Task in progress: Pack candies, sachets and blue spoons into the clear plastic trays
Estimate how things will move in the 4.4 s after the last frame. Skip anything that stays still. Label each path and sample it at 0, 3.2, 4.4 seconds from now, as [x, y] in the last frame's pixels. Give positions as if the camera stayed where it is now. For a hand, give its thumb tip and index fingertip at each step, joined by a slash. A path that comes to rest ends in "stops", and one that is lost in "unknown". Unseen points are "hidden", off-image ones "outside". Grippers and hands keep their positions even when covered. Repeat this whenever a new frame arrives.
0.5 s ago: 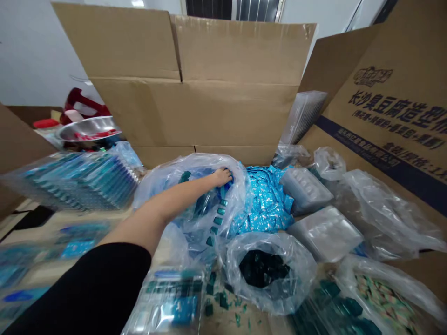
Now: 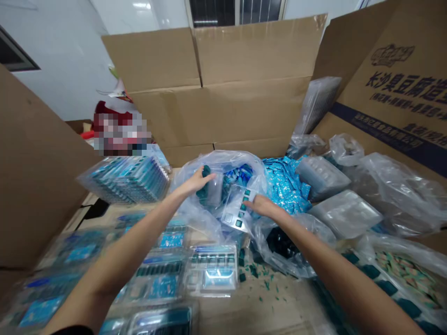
stack of clear trays with green candies: hidden [290, 191] [281, 190]
clear tray with green candies: [238, 207] [223, 192] [247, 192]
right hand: [244, 199]/[247, 200] [287, 190]/[286, 195] [284, 184]/[283, 175]

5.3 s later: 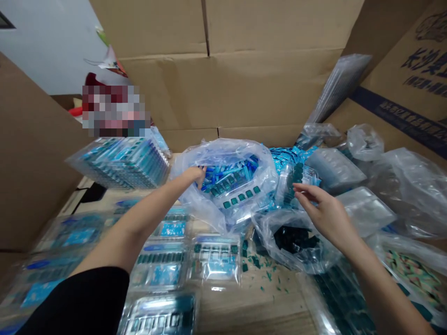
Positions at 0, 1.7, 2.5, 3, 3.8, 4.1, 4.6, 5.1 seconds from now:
bunch of blue spoons: hidden [232, 250] outside outside [220, 332] [200, 328] [189, 332] [213, 306]
blue spoon: hidden hidden hidden hidden [160, 303] [149, 301] stops
blue spoon: hidden hidden hidden hidden hidden hidden outside [163, 327]
left hand: [217, 168]/[216, 165] [241, 234]/[243, 231] outside outside [136, 313]/[147, 301] [151, 329]/[162, 316] [150, 331]/[153, 307] [138, 316]/[146, 308]
right hand: [296, 193]/[289, 188] [238, 267]/[243, 220] outside outside outside/[209, 327] outside/[184, 334] outside [188, 322]/[196, 313]

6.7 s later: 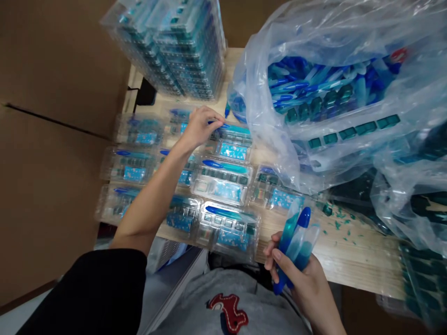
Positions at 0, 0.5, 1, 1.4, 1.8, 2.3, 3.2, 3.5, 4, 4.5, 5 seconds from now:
bunch of blue spoons: [296, 247] [287, 248] [312, 265] [311, 260] [309, 239] [303, 237] [312, 239] [310, 237] [316, 241] [297, 239] [284, 240]
blue spoon: hidden [271, 227] [302, 198] [292, 180] [291, 180] [296, 183] [277, 177] stops
blue spoon: hidden hidden hidden hidden hidden hidden [289, 239] [279, 232] [261, 248] [184, 113] [191, 111]
left hand: [220, 123]/[223, 123] [274, 245]/[276, 242] [285, 195]/[302, 191] [290, 181]/[294, 175] [284, 180]/[292, 176] [295, 184]/[298, 176] [283, 213]/[287, 213] [276, 250]/[278, 229] [251, 256]/[263, 254] [166, 117]/[174, 113] [179, 106]/[184, 101]
right hand: [271, 246]/[269, 240] [259, 253]/[256, 261] [290, 256]/[285, 248] [290, 252]/[286, 243] [293, 233]/[295, 218] [288, 233]/[288, 223] [298, 241]/[289, 225] [286, 237]/[287, 223] [295, 242]/[296, 232] [277, 243]/[278, 229] [269, 243]/[262, 231]

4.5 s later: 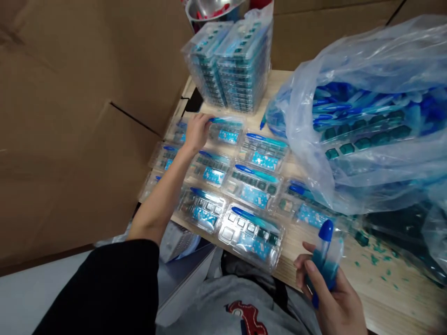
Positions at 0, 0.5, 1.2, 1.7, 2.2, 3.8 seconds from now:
bunch of blue spoons: [325, 261] [313, 256] [314, 260] hidden hidden hidden
blue spoon: hidden hidden [269, 239] [212, 156] stops
blue spoon: hidden hidden hidden [325, 266] [292, 260] hidden
left hand: [211, 125]/[218, 122] [223, 117]/[227, 113] [252, 234]/[259, 232] [203, 152]/[206, 153] [269, 251]/[272, 246] [328, 124]/[326, 115]
right hand: [304, 259]/[303, 246] [297, 255]/[288, 243] [285, 254]/[282, 243] [299, 259]/[296, 249] [298, 256]/[289, 238] [366, 292]/[341, 277]

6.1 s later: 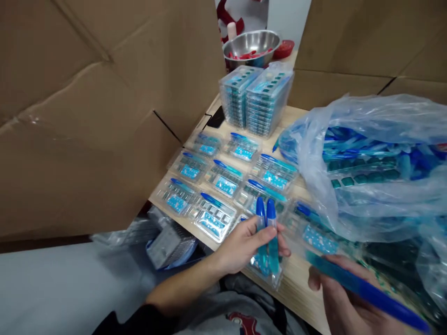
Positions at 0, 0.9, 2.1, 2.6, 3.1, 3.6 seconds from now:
blue spoon: [261, 231] [250, 213] [212, 136] [206, 135] stops
blue spoon: [272, 233] [272, 215] [299, 227] [241, 198] [188, 153] [193, 157]
blue spoon: [363, 288] [284, 224] [310, 236] [284, 230] [289, 241] [286, 239]
left hand: [275, 228]/[279, 229] [256, 197]/[258, 198] [210, 128]/[207, 127] [240, 199]/[236, 197] [188, 145]/[180, 140] [199, 141]/[191, 142]
right hand: [312, 273]/[316, 264] [261, 222]/[264, 222] [295, 242]/[289, 238] [268, 234]/[265, 228] [274, 246]/[273, 241] [275, 247]/[272, 238]

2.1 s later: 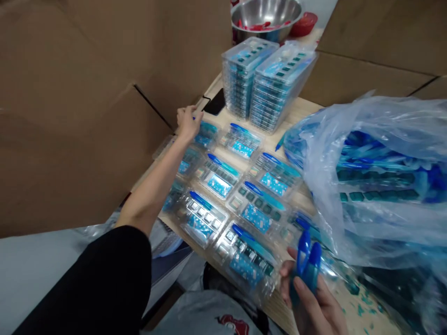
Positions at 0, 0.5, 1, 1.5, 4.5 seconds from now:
blue spoon: [302, 259] [235, 214] [179, 142] [184, 148] [183, 156]
blue spoon: [314, 268] [281, 254] [287, 267] [283, 264] [167, 189]
left hand: [205, 115]/[203, 113] [234, 214]/[229, 208] [178, 133]/[170, 125] [192, 131]/[182, 130] [418, 139]/[432, 116]
right hand: [294, 270]/[285, 260] [263, 258]/[259, 246] [269, 271]/[267, 260] [270, 273]/[266, 256] [319, 315]/[309, 298]

